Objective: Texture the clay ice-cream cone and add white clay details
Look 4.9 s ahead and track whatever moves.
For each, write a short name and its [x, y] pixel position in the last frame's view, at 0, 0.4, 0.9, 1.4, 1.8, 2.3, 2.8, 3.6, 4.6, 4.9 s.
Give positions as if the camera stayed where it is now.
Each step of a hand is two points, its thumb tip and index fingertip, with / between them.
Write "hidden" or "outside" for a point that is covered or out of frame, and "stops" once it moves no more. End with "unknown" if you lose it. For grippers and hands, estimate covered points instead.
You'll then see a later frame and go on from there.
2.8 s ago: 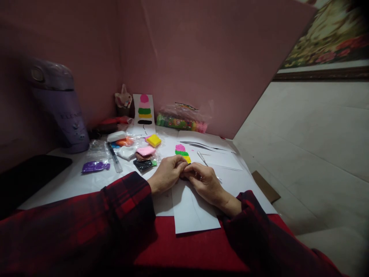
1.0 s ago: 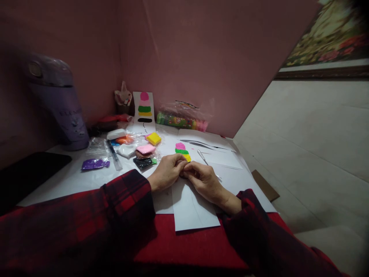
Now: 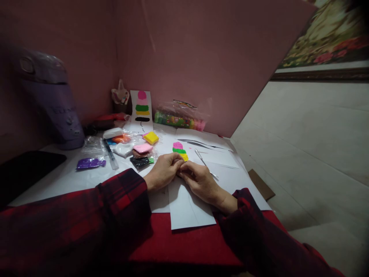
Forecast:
left hand: [182, 161]/[184, 166] [182, 161]/[183, 167] [182, 161]/[183, 166] [186, 162]/[182, 162] [180, 155]/[180, 159] [184, 157]/[181, 160] [181, 155]/[180, 163] [180, 157]/[183, 158] stops

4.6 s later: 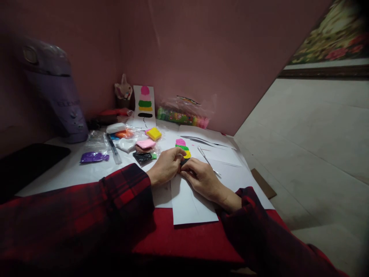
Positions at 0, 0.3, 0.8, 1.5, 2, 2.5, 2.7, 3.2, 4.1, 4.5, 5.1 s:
small white clay piece: hidden hidden hidden hidden hidden [167, 148] hidden hidden hidden hidden [187, 154]
left hand: [179, 157]/[186, 157] [180, 158]/[187, 157] [178, 159]/[186, 156] [184, 152]/[184, 157] [176, 152]/[181, 150] [174, 147]/[176, 145] [176, 148]/[178, 147] [181, 152]/[182, 151] [185, 149]/[184, 152] [188, 151]/[191, 156] [183, 144]/[184, 148]
right hand: [182, 172]/[182, 175] [182, 172]/[182, 174] [183, 172]/[182, 175] [187, 159]/[189, 163] [191, 144]/[192, 154] [198, 143]/[193, 156] [203, 141]/[195, 154] [200, 145]/[195, 157] [194, 156]/[191, 164] [184, 161]/[188, 161] [190, 156]/[191, 156]

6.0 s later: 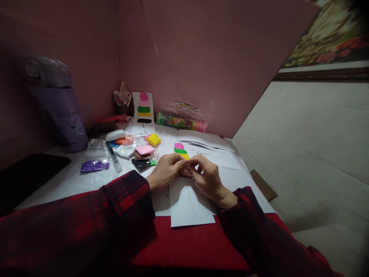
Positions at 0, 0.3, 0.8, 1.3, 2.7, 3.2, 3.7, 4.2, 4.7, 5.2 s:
left hand: [189, 160]/[187, 167] [184, 159]/[185, 160] [192, 165]/[188, 158] [190, 160]/[186, 165] [183, 158]/[183, 159] [188, 160]/[188, 157] [191, 163]/[189, 164] [191, 162]/[186, 164] stops

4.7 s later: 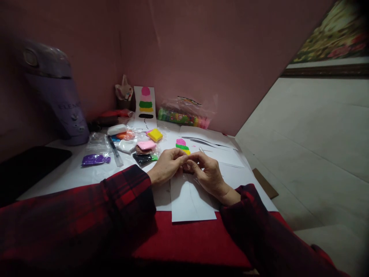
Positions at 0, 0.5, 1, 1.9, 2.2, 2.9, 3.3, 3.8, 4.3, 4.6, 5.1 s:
right hand: [188, 161]/[187, 161] [188, 161]/[186, 162] [188, 162]/[186, 163] [188, 161]/[187, 162] [189, 160]/[188, 162] [192, 155]/[193, 157] [190, 158]/[190, 160] [189, 160]/[188, 159] [194, 154]/[194, 155] [192, 156]/[191, 157] [190, 158]/[189, 159]

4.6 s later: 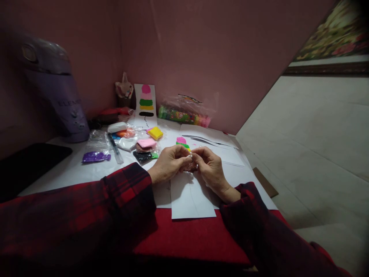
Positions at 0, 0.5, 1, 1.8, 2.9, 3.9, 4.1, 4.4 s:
left hand: [195, 158]/[189, 158] [192, 155]/[187, 157] stops
right hand: [192, 154]/[191, 155] [190, 156]/[189, 157] [190, 157]/[188, 158] [188, 159]/[186, 160] [187, 162]/[185, 163] [192, 152]/[193, 155] [192, 152]/[190, 155] [188, 157]/[190, 157]

